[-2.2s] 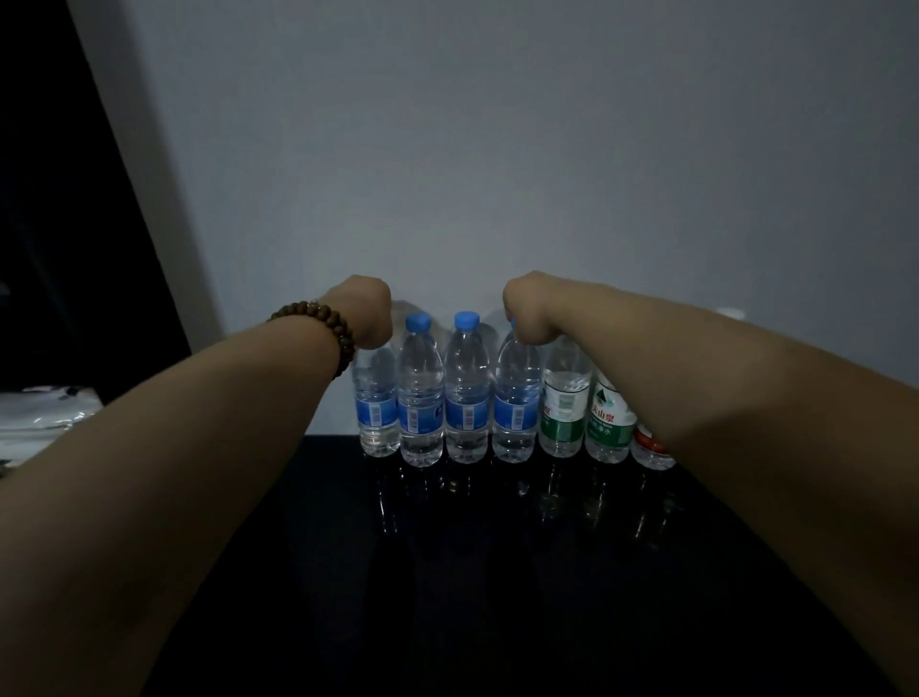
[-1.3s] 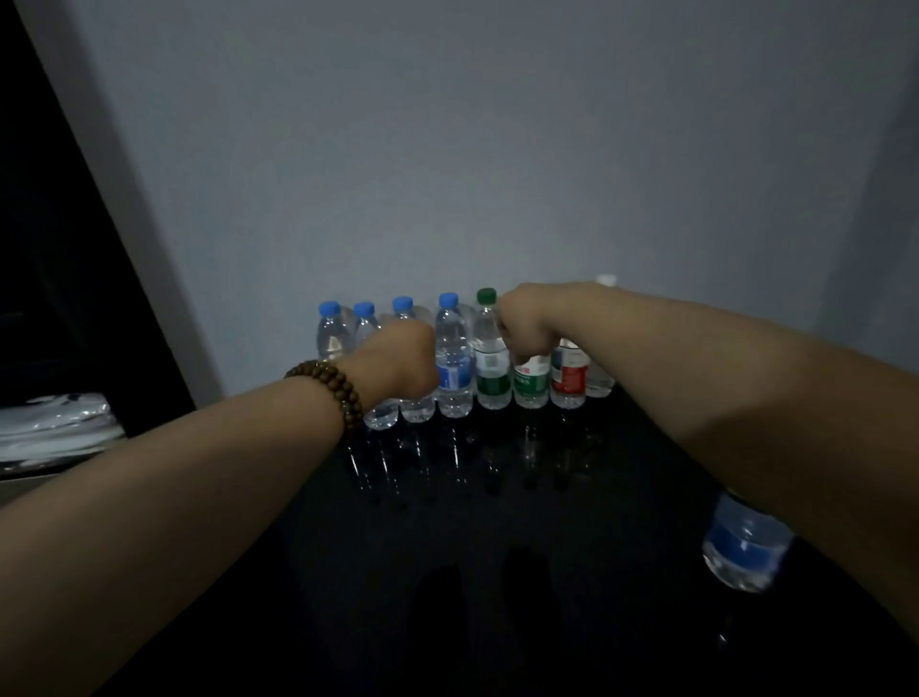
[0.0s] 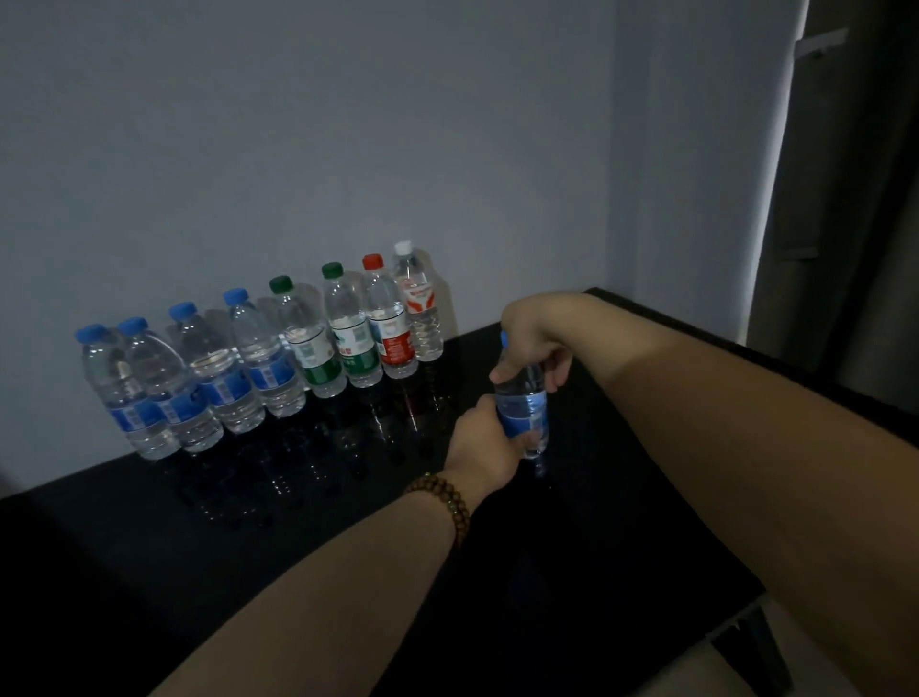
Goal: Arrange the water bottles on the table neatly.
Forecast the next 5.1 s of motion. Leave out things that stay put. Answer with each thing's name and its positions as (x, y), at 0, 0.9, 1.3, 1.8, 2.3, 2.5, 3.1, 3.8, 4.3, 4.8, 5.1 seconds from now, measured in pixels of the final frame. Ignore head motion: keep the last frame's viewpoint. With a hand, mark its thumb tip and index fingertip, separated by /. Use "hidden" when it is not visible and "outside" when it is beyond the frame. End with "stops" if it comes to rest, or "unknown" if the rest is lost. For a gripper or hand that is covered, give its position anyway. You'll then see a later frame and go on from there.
small blue-capped water bottle: (521, 398) (475, 319) (465, 306) (458, 302) (459, 302) (459, 302) (459, 302) hidden hidden hidden hidden
left hand: (535, 433)/(508, 403) (486, 351)/(473, 338) (467, 357)/(465, 343) (458, 359)/(459, 333) (403, 389)/(417, 376) (314, 444)/(319, 426) (170, 461)/(142, 456) (149, 436)/(121, 437) (145, 432)/(122, 431) (135, 435)/(117, 426) (131, 445)/(111, 433)
right hand: (493, 377)/(525, 369) (459, 302)/(476, 288) (447, 289)/(463, 277) (446, 283)/(464, 270) (460, 355)/(453, 357) (382, 392)/(373, 399) (195, 448)/(204, 454) (186, 433)/(221, 441) (181, 442)/(180, 442) (169, 454)/(157, 423) (173, 447)/(162, 424)

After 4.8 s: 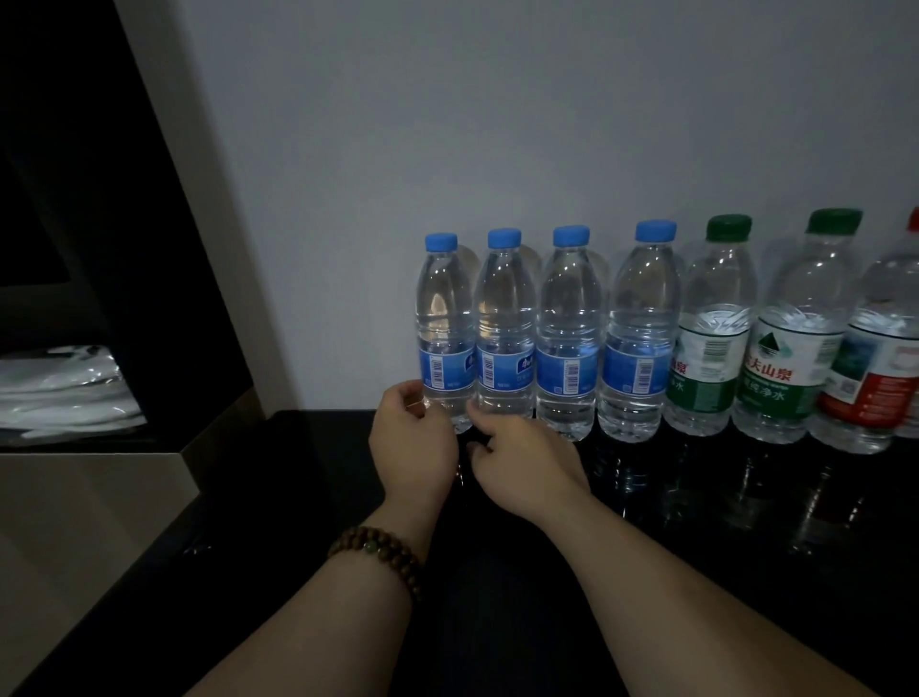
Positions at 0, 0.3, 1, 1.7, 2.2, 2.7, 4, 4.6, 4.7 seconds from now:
left hand: (435, 397)/(417, 376) (427, 408)/(411, 384) (430, 413)/(410, 381) (426, 410)/(402, 385) (424, 412)/(400, 386) (425, 413)/(401, 389) (471, 401)/(480, 383) (480, 416)/(480, 377) (479, 410)/(481, 374)
right hand: (470, 440)/(461, 390) (476, 433)/(465, 392) (480, 441)/(451, 399) (477, 436)/(457, 395) (476, 444)/(465, 395) (478, 443)/(466, 393) (527, 407)/(518, 395) (524, 403)/(509, 407) (523, 403)/(508, 408)

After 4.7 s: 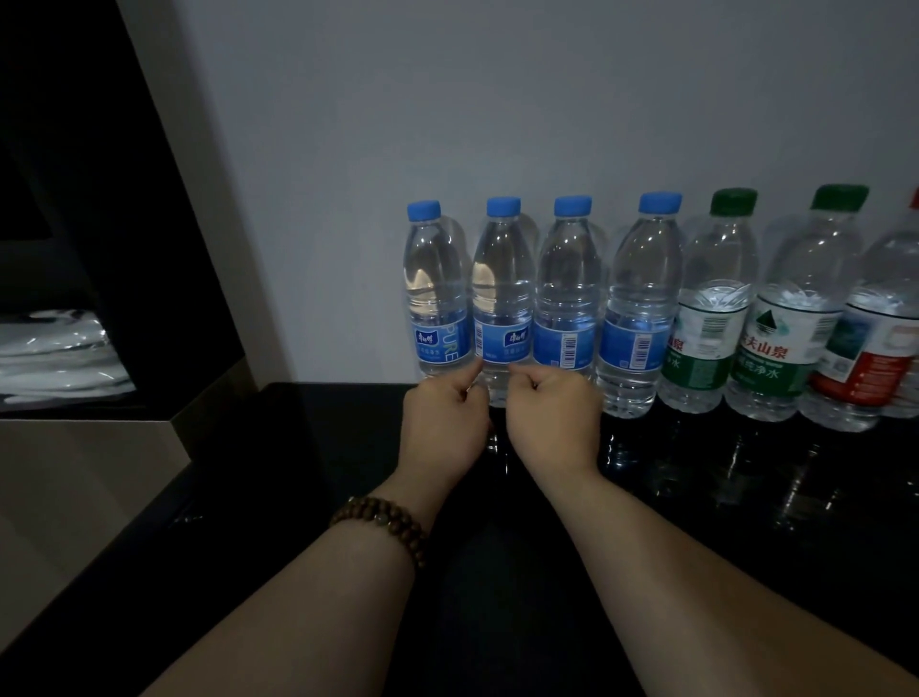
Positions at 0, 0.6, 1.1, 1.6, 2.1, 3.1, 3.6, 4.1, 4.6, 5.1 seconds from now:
left hand: (476, 383)/(478, 348) (475, 384)/(473, 345) (479, 394)/(473, 336) (478, 395)/(477, 340) (478, 392)/(477, 342) (478, 398)/(477, 344) (478, 394)/(473, 345) (480, 394)/(474, 345) (475, 393)/(480, 354) (567, 441)/(574, 418)
right hand: (520, 376)/(504, 381) (525, 373)/(521, 349) (527, 378)/(526, 348) (530, 375)/(528, 348) (524, 379)/(524, 342) (527, 372)/(526, 345) (526, 372)/(525, 346) (518, 376)/(524, 345) (535, 377)/(518, 360) (614, 414)/(592, 423)

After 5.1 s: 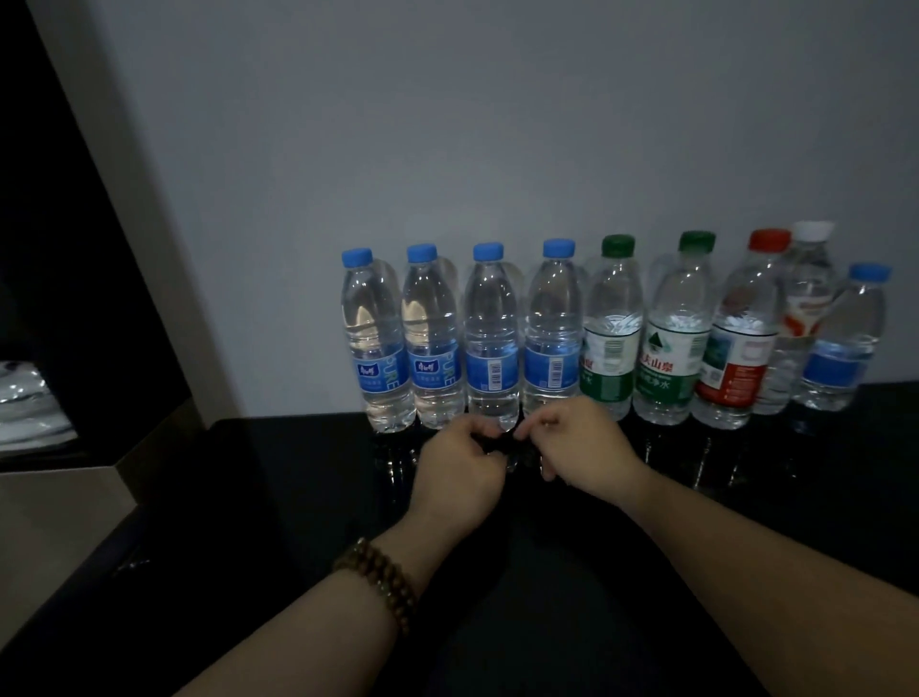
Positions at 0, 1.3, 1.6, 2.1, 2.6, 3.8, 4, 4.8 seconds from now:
left hand: (498, 455)/(501, 434) (487, 422)/(483, 380) (487, 420)/(480, 375) (484, 422)/(484, 380) (489, 428)/(488, 372) (486, 429)/(489, 376) (491, 430)/(497, 370) (482, 424)/(484, 376)
right hand: (538, 428)/(519, 438) (530, 420)/(513, 366) (531, 412)/(513, 370) (524, 414)/(517, 364) (522, 417)/(505, 373) (521, 422)/(516, 363) (524, 420)/(510, 366) (530, 416)/(515, 370)

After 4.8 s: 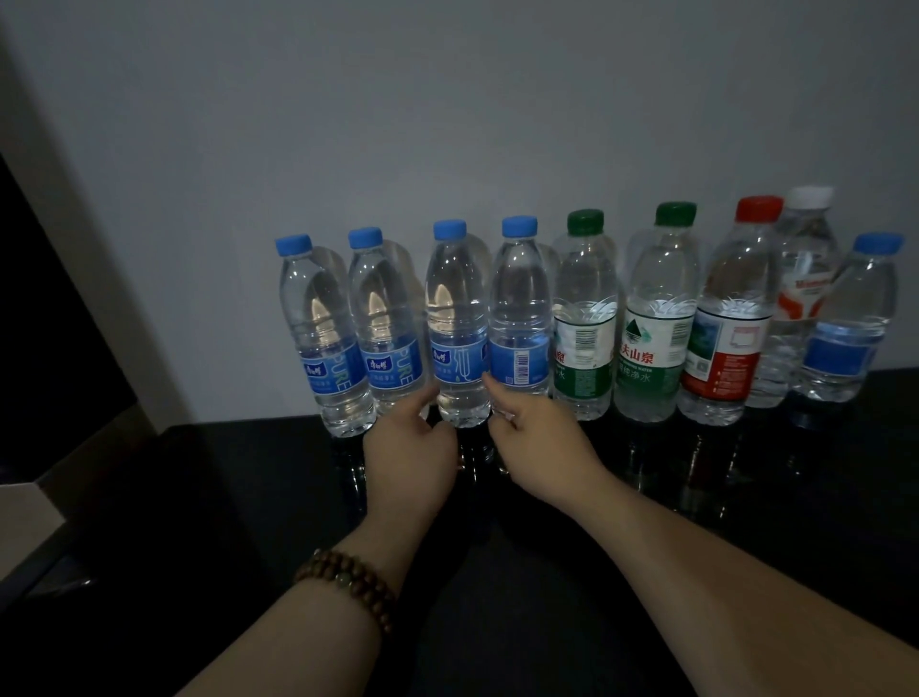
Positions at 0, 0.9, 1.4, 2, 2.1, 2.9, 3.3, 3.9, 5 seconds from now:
left hand: (441, 426)/(444, 373) (448, 429)/(445, 364) (452, 435)/(452, 360) (453, 433)/(458, 357) (452, 432)/(453, 362) (432, 418)/(413, 393) (437, 416)/(423, 389) (445, 434)/(468, 406) (532, 461)/(512, 371)
right hand: (494, 417)/(479, 365) (491, 421)/(476, 366) (487, 425)/(474, 366) (484, 428)/(473, 364) (488, 422)/(472, 369) (479, 431)/(467, 369) (481, 429)/(483, 360) (479, 441)/(468, 369) (560, 390)/(547, 369)

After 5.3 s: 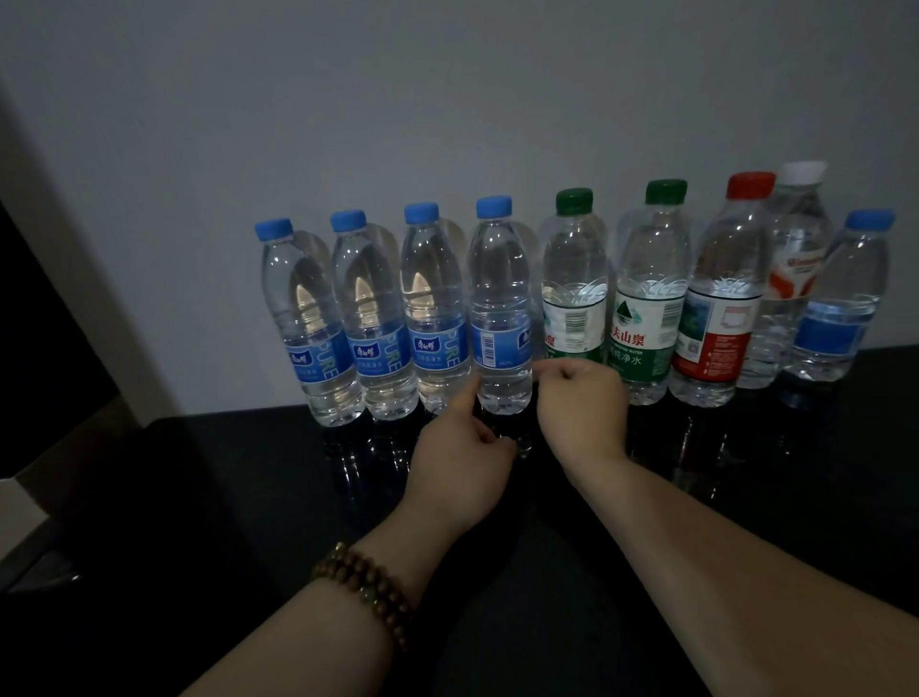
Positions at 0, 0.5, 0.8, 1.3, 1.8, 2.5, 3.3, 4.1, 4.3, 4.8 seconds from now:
right hand: (548, 373)/(527, 372) (530, 376)/(522, 355) (531, 375)/(523, 358) (527, 382)/(522, 358) (534, 375)/(528, 359) (525, 385)/(516, 364) (526, 387)/(519, 368) (521, 380)/(525, 349) (504, 372)/(519, 363) (521, 368)/(521, 358)

